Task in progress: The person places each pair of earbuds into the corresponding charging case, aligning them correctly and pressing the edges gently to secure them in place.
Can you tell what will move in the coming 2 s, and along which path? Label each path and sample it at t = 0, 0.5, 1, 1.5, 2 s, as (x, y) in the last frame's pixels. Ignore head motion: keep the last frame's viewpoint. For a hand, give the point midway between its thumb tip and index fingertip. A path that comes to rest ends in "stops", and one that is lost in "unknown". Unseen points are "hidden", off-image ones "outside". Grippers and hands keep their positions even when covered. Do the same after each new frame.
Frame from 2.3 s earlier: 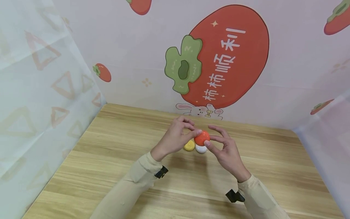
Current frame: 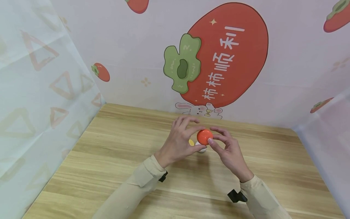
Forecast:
red earbud charging case: (205, 137) (206, 137) (211, 141) (215, 147) hidden
left hand: (206, 139) (208, 139) (213, 142) (216, 148) unknown
right hand: (207, 140) (216, 139) (228, 143) (229, 144) unknown

